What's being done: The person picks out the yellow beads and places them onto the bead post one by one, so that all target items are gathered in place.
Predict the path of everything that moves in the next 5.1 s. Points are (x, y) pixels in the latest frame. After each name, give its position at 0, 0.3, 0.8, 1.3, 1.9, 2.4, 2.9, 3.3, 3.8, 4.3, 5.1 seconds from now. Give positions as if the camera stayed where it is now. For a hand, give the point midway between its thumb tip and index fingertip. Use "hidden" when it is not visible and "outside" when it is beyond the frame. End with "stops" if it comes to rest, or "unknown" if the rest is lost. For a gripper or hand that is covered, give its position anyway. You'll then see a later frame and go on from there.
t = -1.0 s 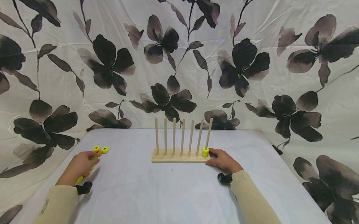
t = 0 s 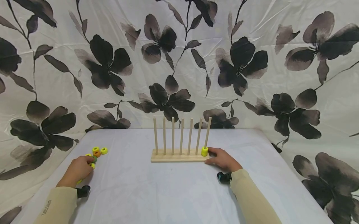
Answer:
yellow bead: (93, 166) (92, 165) (95, 164) (100, 160) (107, 157) (115, 152) (125, 148) (135, 146) (145, 141) (154, 136) (171, 129)
left hand: (89, 165) (90, 165) (92, 163) (98, 158) (106, 156) (113, 152) (124, 148) (132, 145) (141, 140) (150, 136) (167, 128)

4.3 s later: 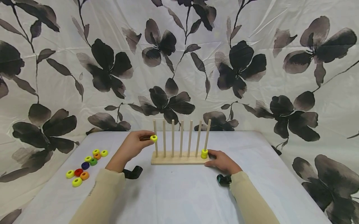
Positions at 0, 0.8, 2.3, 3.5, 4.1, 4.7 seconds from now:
yellow bead: (154, 138) (171, 130) (197, 115) (207, 116) (209, 117) (211, 118)
left hand: (150, 138) (167, 130) (192, 115) (202, 116) (204, 117) (205, 117)

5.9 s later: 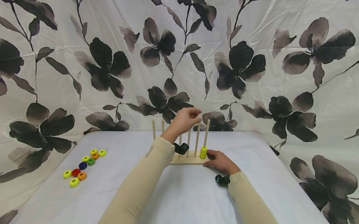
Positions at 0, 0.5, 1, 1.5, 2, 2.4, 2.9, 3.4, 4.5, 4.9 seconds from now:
left hand: (196, 116) (188, 117) (176, 124) (159, 128) (146, 132) (137, 135) (125, 140) (116, 143) (90, 155) (82, 162)

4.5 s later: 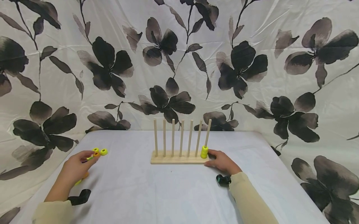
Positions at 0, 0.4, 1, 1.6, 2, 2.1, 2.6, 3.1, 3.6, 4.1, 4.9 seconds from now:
yellow bead: (78, 182) (78, 182) (78, 182) (76, 179) (76, 180) (76, 180) (78, 173) (91, 160) (107, 148) (124, 141) (140, 129)
left hand: (92, 154) (84, 161) (79, 170) (77, 176) (75, 179) (74, 179) (76, 172) (88, 158) (105, 146) (121, 139) (137, 129)

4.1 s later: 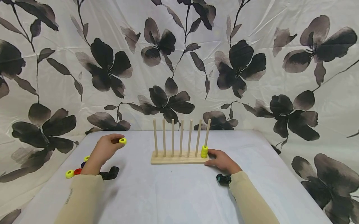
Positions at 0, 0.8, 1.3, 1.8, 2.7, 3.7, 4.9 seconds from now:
yellow bead: (123, 141) (139, 130) (149, 125) (162, 119) (188, 113) (205, 115) (210, 119)
left hand: (120, 139) (136, 129) (145, 124) (158, 119) (184, 112) (200, 114) (206, 118)

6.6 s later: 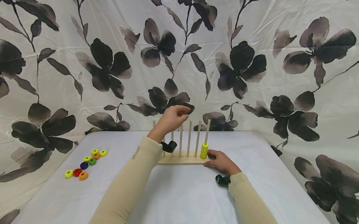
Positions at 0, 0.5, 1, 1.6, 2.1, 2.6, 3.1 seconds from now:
left hand: (184, 113) (162, 113) (139, 118) (113, 128) (97, 136) (86, 145) (79, 154)

